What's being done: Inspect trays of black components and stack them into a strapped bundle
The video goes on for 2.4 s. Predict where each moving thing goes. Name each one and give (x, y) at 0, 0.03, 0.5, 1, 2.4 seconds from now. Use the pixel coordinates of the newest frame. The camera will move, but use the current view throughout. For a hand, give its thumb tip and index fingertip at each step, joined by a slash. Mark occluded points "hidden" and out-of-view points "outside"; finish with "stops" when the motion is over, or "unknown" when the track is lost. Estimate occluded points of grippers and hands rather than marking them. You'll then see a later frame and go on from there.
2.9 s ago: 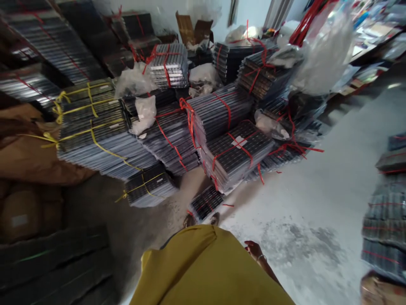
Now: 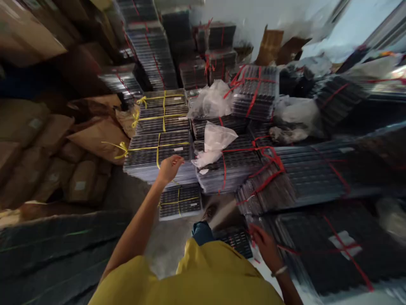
left hand: (183, 158)/(183, 162) (183, 158)/(183, 161) (190, 151)/(191, 154) (207, 165)/(207, 156) (204, 160)/(205, 160)
right hand: (252, 230)/(248, 226) (250, 224)/(245, 219) (228, 192)/(224, 190) (226, 159)/(224, 157) (214, 157)/(219, 152)

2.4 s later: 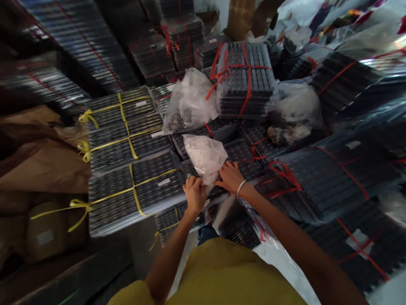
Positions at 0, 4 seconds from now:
small translucent white plastic bag: (206, 157) (131, 158)
left hand: (202, 185)/(203, 186) (139, 160)/(141, 162)
right hand: (214, 181)/(217, 172) (212, 172)/(214, 168)

